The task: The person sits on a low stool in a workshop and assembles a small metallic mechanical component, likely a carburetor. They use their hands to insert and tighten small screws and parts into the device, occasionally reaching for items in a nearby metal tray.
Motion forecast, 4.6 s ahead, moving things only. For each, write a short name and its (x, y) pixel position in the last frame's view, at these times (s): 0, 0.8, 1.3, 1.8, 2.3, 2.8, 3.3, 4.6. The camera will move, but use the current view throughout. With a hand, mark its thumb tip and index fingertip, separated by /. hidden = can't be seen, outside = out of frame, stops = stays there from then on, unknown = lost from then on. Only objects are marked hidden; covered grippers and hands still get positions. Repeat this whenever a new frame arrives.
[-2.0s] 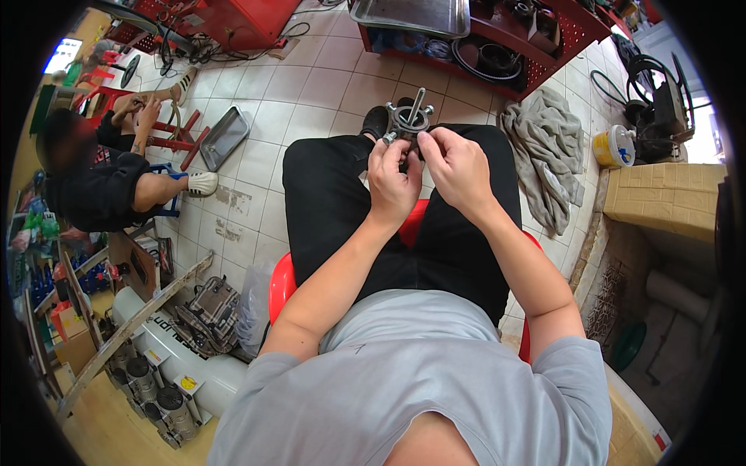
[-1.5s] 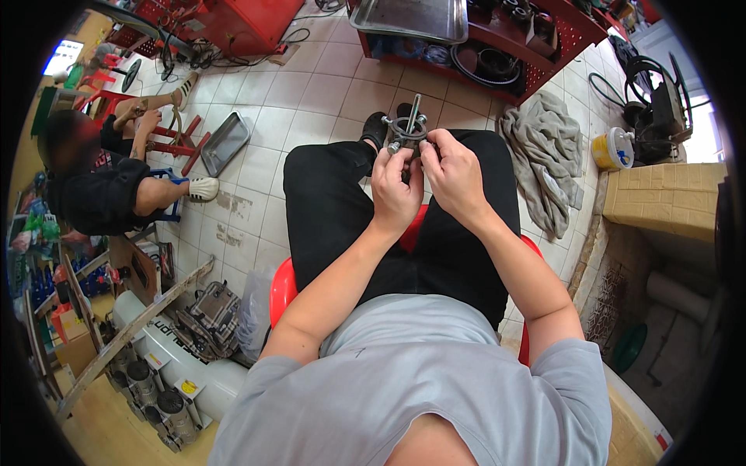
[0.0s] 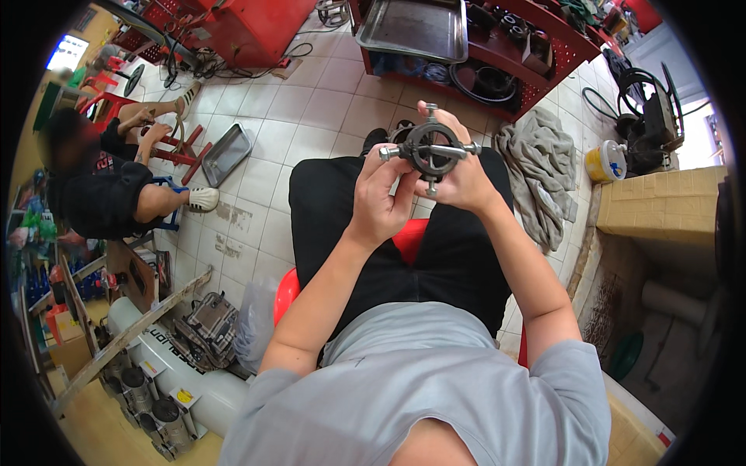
metal ring assembly with bolts and threaded rod: (432, 150) (396, 133) (393, 132) (398, 105) (405, 114) (410, 115) (404, 110) (404, 198)
small metal hex nut: hidden hidden (391, 24) (391, 24) (391, 24) (391, 24) hidden (418, 180)
left hand: (416, 172)/(418, 164) (425, 127)/(420, 121) (411, 133)/(407, 126) (410, 106)/(409, 100) (416, 120)/(414, 110) (422, 120)/(419, 116) (417, 115)/(414, 114) (413, 216)/(411, 207)
right hand: (413, 180)/(424, 111) (411, 167)/(409, 116) (420, 88)/(419, 90) (401, 62)/(405, 58) (408, 55)/(408, 54) (413, 40)/(413, 39) (409, 46)/(417, 42) (426, 187)/(412, 178)

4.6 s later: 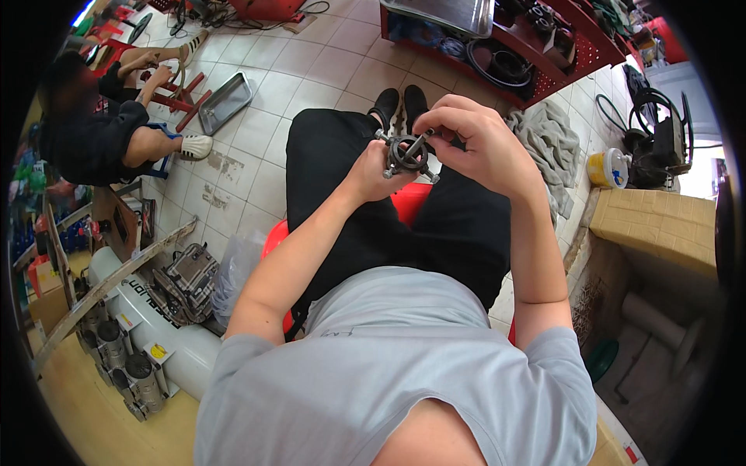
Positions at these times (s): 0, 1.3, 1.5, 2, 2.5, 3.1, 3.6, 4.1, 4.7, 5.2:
small metal hex nut: (429, 133) (418, 138) (417, 140) (416, 143) (414, 145) (415, 145) (418, 146) (415, 145) (408, 145) (406, 142)
left hand: (415, 174)/(413, 165) (420, 173)/(422, 151) (419, 176)/(423, 151) (420, 176)/(421, 153) (422, 175)/(422, 153) (422, 176)/(425, 151) (420, 178)/(419, 158) (421, 176)/(422, 157) (418, 176)/(416, 158) (416, 169)/(412, 154)
right hand: (437, 140)/(423, 128) (422, 150)/(409, 131) (422, 154)/(409, 134) (411, 155)/(412, 132) (414, 159)/(408, 139) (414, 160)/(408, 139) (406, 163)/(423, 140) (420, 159)/(410, 133) (425, 174)/(452, 144) (419, 153)/(415, 134)

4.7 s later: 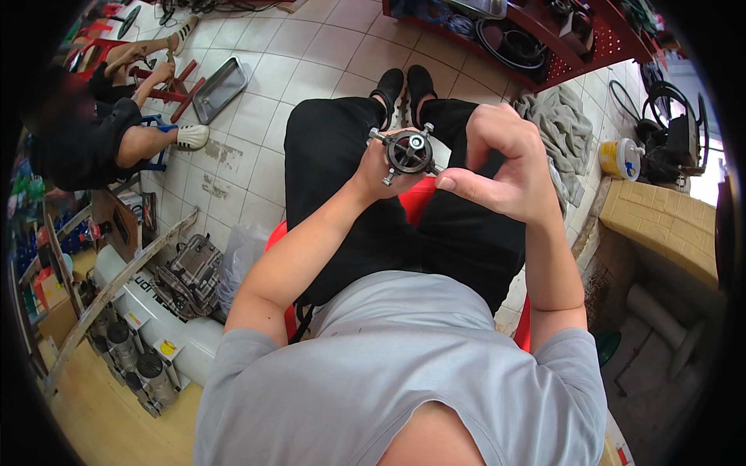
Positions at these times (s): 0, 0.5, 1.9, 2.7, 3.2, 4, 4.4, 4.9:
metal ring assembly with bolts and threaded rod: (408, 153) (406, 150) (407, 138) (403, 131) (407, 133) (420, 134) (414, 132) (407, 126)
small metal hex nut: (416, 142) (415, 139) (414, 113) (406, 100) (413, 102) (436, 107) (422, 103) (413, 93)
left hand: (427, 176)/(425, 157) (425, 169)/(421, 152) (424, 157)/(422, 148) (425, 149)/(423, 145) (426, 149)/(425, 147) (435, 155)/(432, 145) (431, 152)/(426, 149) (428, 141)/(424, 142)
right hand: (436, 191)/(468, 156) (430, 169)/(425, 142) (461, 109)/(451, 94) (469, 105)/(449, 79) (476, 90)/(452, 71) (488, 82)/(461, 78) (483, 87)/(456, 79) (471, 91)/(446, 74)

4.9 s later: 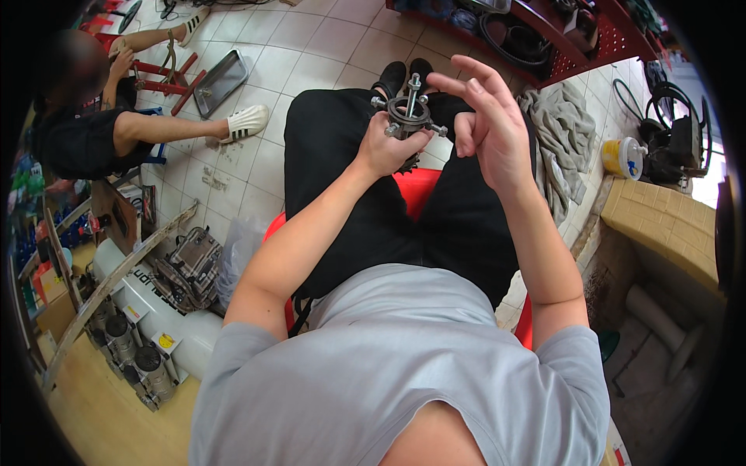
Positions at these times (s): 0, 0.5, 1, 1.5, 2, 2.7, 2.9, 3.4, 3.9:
right hand: (472, 82)/(448, 65) (477, 74)/(450, 65) (478, 79)/(446, 75) (478, 75)/(446, 70) (466, 79)/(441, 73) (440, 109)/(420, 97) (449, 106)/(425, 93) (435, 116)/(420, 103) (432, 116)/(426, 113)

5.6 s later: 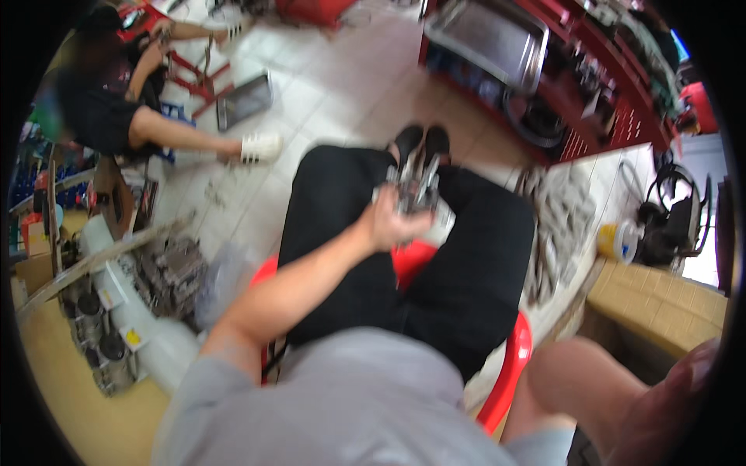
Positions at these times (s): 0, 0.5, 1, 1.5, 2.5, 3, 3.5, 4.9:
metal ring assembly with bolts and threaded rod: (414, 193) (410, 208) (417, 204) (414, 211) (409, 202) (408, 199) (414, 208) (409, 210)
small metal hex nut: hidden hidden (429, 187) (432, 202) (419, 198) (417, 189) (424, 199) (417, 204)
left hand: (430, 220)/(425, 208) (433, 241)/(434, 217) (429, 223)/(428, 217) (427, 232)/(422, 219) (417, 222)/(410, 217) (419, 222)/(415, 214) (418, 224)/(415, 218) (419, 230)/(422, 205)

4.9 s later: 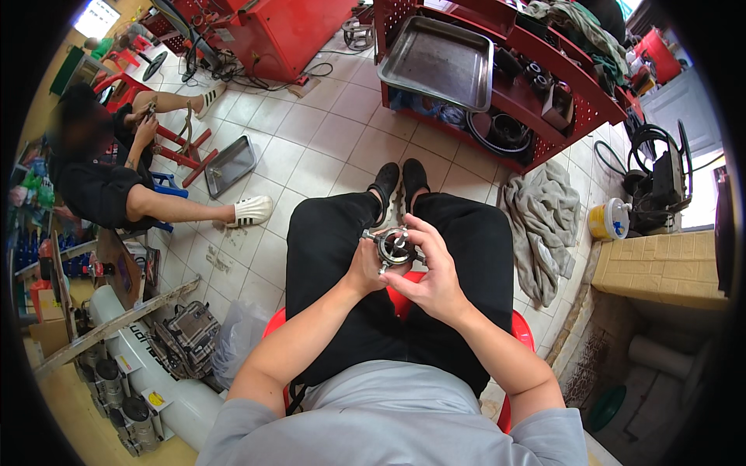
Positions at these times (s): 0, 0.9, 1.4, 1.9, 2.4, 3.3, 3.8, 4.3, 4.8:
metal ring assembly with bolts and threaded rod: (395, 247) (396, 248) (394, 249) (395, 248) (396, 248) (396, 247) (397, 248) (399, 249) (404, 260)
right hand: (386, 278)/(405, 235) (385, 280)/(403, 233) (384, 281)/(404, 237) (384, 280)/(402, 229) (387, 279)/(405, 236) (390, 271)/(408, 233) (390, 273)/(406, 232) (409, 271)/(415, 235) (422, 267)/(425, 254)

